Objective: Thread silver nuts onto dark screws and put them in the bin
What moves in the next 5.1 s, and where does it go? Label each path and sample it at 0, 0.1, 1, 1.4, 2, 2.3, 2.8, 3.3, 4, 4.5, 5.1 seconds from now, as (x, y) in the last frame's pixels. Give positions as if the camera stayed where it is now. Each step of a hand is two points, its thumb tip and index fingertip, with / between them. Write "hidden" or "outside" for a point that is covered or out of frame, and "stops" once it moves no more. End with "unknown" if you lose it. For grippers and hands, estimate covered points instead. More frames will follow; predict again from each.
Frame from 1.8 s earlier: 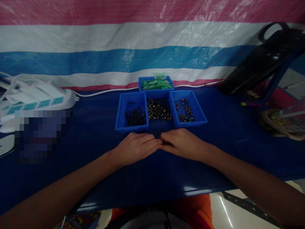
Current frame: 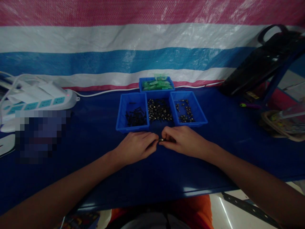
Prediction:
left hand: (156, 143)/(156, 142) (156, 143)/(155, 143) (157, 143)/(157, 143) (158, 146)/(158, 145) (157, 143)/(158, 142) (157, 144)/(158, 142) (154, 142)/(150, 142) (155, 141)/(150, 143) (155, 141)/(150, 143) stops
right hand: (162, 144)/(165, 141) (162, 145)/(164, 142) (165, 144)/(164, 142) (164, 146)/(164, 144) (162, 144)/(163, 142) (162, 143)/(163, 141) (170, 126)/(170, 121) (160, 135)/(161, 122) (163, 135)/(163, 123) (165, 134)/(163, 126) (166, 134)/(164, 131)

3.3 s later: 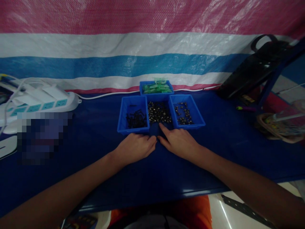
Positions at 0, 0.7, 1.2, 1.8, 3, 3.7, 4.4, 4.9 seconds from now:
silver nut: hidden hidden (162, 130) (162, 132) hidden (161, 137) stops
left hand: (154, 143)/(150, 144) (155, 143)/(150, 144) (155, 143)/(150, 144) (155, 143)/(150, 142) (157, 145)/(161, 136) (157, 144)/(157, 139) stops
right hand: (160, 137)/(160, 124) (163, 137)/(163, 125) (164, 135)/(163, 128) (166, 135)/(164, 133) (161, 141)/(165, 143) (162, 142)/(161, 137) (163, 141)/(165, 141) (163, 141)/(165, 141)

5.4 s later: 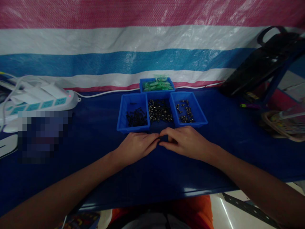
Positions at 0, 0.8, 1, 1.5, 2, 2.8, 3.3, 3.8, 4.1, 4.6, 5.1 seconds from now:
silver nut: hidden hidden hidden hidden hidden hidden (163, 130) (161, 135) (160, 138) stops
left hand: (157, 142)/(158, 138) (159, 146)/(161, 139) (160, 148)/(163, 139) (157, 142)/(158, 139) (151, 138)/(152, 135) (159, 152)/(157, 148) (158, 148)/(152, 147) (157, 145)/(154, 142) (156, 144)/(154, 141) (156, 145)/(153, 143) (156, 145)/(153, 144)
right hand: (162, 144)/(161, 137) (165, 142)/(167, 144) (164, 141)/(166, 143) (165, 142)/(165, 141) (164, 137)/(163, 123) (163, 134)/(163, 122) (167, 133)/(165, 131) (162, 141)/(164, 140) (164, 141)/(166, 141) stops

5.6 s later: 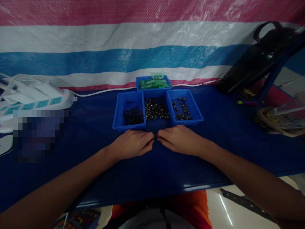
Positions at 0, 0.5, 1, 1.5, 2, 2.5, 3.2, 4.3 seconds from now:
left hand: (152, 142)/(150, 142) (153, 139)/(152, 135) (153, 141)/(156, 137) (155, 142)/(151, 141) (154, 143)/(156, 140) (153, 140)/(151, 140) (153, 141)/(153, 139) (153, 141)/(152, 141)

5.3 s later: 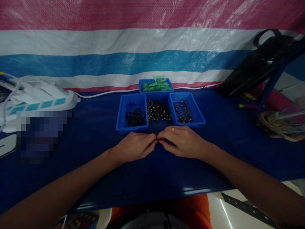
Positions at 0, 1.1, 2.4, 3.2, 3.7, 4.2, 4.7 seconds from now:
left hand: (156, 143)/(153, 144) (156, 142)/(157, 137) (141, 125)/(141, 124) (155, 183)/(157, 156) (158, 149)/(150, 146) (158, 148)/(150, 147) (156, 143)/(151, 143)
right hand: (163, 143)/(160, 141) (163, 142)/(166, 143) (161, 142)/(159, 134) (158, 135)/(158, 120) (161, 136)/(158, 131) (163, 139)/(160, 137) (164, 141)/(161, 139)

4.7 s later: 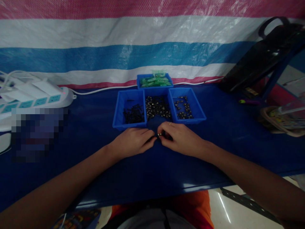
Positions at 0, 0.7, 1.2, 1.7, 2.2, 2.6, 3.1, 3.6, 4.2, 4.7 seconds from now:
left hand: (155, 140)/(150, 140) (154, 142)/(151, 142) (154, 141)/(151, 142) (154, 141)/(150, 142) (155, 140)/(154, 138) (155, 140)/(156, 135) (156, 142)/(156, 138) stops
right hand: (163, 138)/(160, 137) (158, 141)/(161, 142) (159, 139)/(161, 139) (161, 140)/(159, 138) (161, 138)/(162, 140) (159, 139)/(165, 144) stops

